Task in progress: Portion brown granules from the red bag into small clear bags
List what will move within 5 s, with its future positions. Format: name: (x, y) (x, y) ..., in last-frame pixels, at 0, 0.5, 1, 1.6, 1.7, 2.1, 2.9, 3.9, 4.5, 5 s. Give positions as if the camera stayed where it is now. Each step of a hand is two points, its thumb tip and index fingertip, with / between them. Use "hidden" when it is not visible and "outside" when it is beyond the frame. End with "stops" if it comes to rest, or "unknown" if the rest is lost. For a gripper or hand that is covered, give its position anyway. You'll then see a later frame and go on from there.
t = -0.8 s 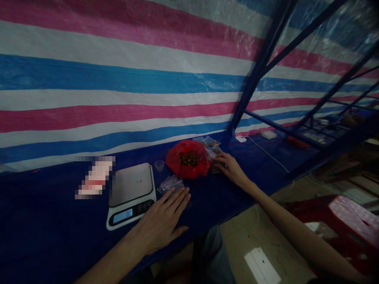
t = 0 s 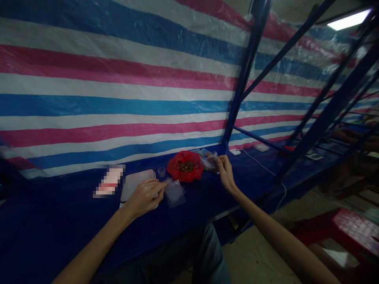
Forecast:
small clear zip bag: (210, 163) (153, 162) (158, 173) (158, 181) (157, 179) (159, 176) (156, 169) (159, 167) (162, 160) (189, 155)
left hand: (163, 190)/(170, 187) (152, 164)/(147, 152) (150, 173)/(152, 175) (159, 176)/(156, 185) (157, 175)/(155, 184) (152, 179)/(151, 183) (147, 167)/(146, 176) (155, 172)/(155, 177) (147, 169)/(145, 182) (150, 182)/(150, 190)
right hand: (217, 158)/(216, 161) (157, 159)/(158, 157) (158, 172)/(161, 176) (152, 185)/(159, 185) (153, 183)/(159, 183) (161, 173)/(166, 177) (159, 167)/(159, 163) (162, 165)/(163, 163) (165, 160)/(164, 162) (189, 156)/(190, 154)

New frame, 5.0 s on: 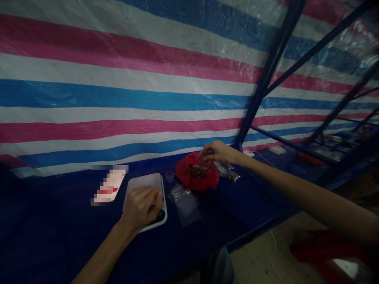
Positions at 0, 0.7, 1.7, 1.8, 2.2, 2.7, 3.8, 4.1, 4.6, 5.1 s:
small clear zip bag: (204, 160) (195, 151) (184, 214) stops
small clear zip bag: hidden hidden hidden hidden (223, 164) hidden (166, 187) (167, 185) (168, 190) (167, 191)
left hand: (159, 195)/(158, 204) (164, 201)/(164, 211) (192, 224)/(195, 202) (190, 220)/(195, 202) (180, 200)/(188, 188) (173, 193)/(177, 195) (166, 183)/(164, 198) (169, 187)/(168, 193) (167, 183)/(164, 191) (169, 185)/(166, 190)
right hand: (204, 161)/(204, 159) (202, 151)/(196, 152) (218, 169)/(222, 170) (216, 169)/(221, 170) (221, 164)/(225, 168) unknown

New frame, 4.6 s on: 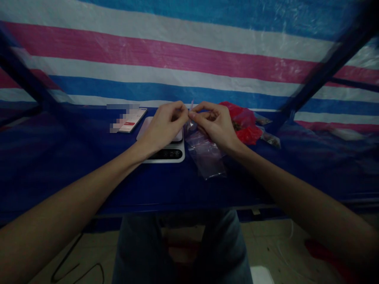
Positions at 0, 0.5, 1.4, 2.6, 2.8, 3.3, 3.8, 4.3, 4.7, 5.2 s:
small clear zip bag: (191, 121) (189, 122) (190, 122) (188, 105) (195, 103) (255, 105) (245, 110) (237, 109) (242, 109) (240, 115)
left hand: (190, 112)/(186, 122) (194, 113)/(188, 123) (182, 123)/(179, 129) (178, 93)/(175, 113) (184, 89)/(179, 114) (221, 177)/(211, 174) (212, 158)/(211, 158) (208, 158)/(213, 155) (209, 155)/(213, 151) (211, 154)/(217, 151)
right hand: (188, 113)/(192, 118) (189, 120)/(189, 123) (193, 122)/(198, 124) (201, 102)/(193, 112) (212, 96)/(203, 104) (267, 96)/(263, 100) (247, 101)/(247, 102) (241, 100)/(239, 103) (245, 98)/(242, 101) (239, 109)/(244, 110)

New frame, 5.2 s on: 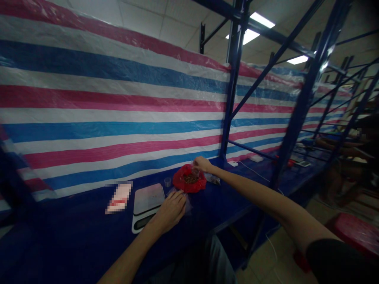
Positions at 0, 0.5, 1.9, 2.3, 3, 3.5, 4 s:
small clear zip bag: (196, 170) (195, 168) (186, 202) stops
small clear zip bag: (214, 180) (214, 180) (218, 166) (176, 180) (171, 186) stops
left hand: (184, 206)/(187, 202) (183, 206)/(187, 204) (180, 198)/(187, 192) (177, 180)/(175, 187) (176, 183)/(170, 190) (176, 184)/(173, 189) (176, 185)/(173, 191)
right hand: (193, 169)/(196, 168) (196, 165)/(195, 165) (221, 170)/(215, 170) (175, 181)/(174, 176) (172, 179)/(174, 186) (172, 183)/(172, 184) (172, 182)/(173, 185)

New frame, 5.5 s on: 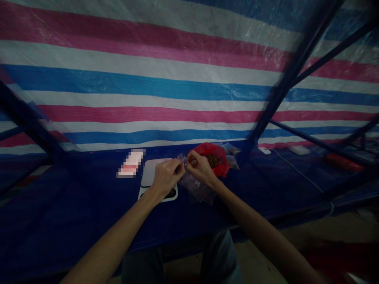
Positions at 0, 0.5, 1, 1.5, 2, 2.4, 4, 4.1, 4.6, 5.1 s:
small clear zip bag: (184, 163) (183, 162) (185, 163) (190, 151) (219, 153) (213, 148) (202, 192) stops
small clear zip bag: (233, 162) (233, 162) (233, 162) (233, 162) (233, 162) (233, 162) (229, 160) (230, 162) (238, 146) (180, 157)
left hand: (182, 167)/(179, 172) (178, 163)/(179, 167) (177, 158)/(176, 164) (172, 156)/(176, 167) (184, 173)/(183, 179) (182, 171)/(181, 179) (191, 183)/(194, 188) (191, 183)/(194, 187) (192, 175)/(198, 171) (179, 156)/(172, 149)
right hand: (187, 165)/(188, 164) (189, 157)/(189, 149) (193, 153)/(194, 154) (200, 149)/(196, 150) (221, 143)/(219, 147) (211, 145)/(211, 145) (228, 161)/(225, 153) (228, 162)/(227, 156) (237, 146)/(243, 142) (187, 156)/(189, 157)

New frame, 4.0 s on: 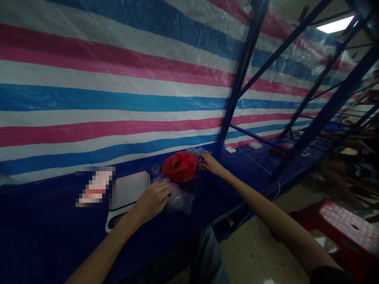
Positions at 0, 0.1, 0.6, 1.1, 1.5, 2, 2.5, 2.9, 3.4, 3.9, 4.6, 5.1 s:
small clear zip bag: (201, 163) (203, 164) (204, 150) (152, 169) (152, 173) (153, 171) (160, 177) (159, 177) (158, 175) (158, 177) (158, 172) (157, 170)
left hand: (166, 193)/(169, 197) (166, 192)/(169, 197) (166, 185)/(171, 180) (151, 168)/(143, 161) (150, 172)/(146, 164) (149, 168)/(138, 161) (164, 177)/(161, 184) (165, 180)/(161, 185) (161, 175)/(157, 185) (158, 175)/(157, 185) (153, 179)/(152, 185) (148, 170)/(146, 183)
right hand: (201, 164)/(198, 157) (201, 165)/(200, 159) (203, 150)/(208, 146) (159, 166)/(162, 167) (173, 175)/(183, 180) (163, 170)/(165, 172) (158, 176)/(165, 178) (160, 175)/(166, 179) (157, 176)/(160, 181) (159, 177)/(161, 182) (166, 173)/(169, 175) (162, 168)/(161, 173)

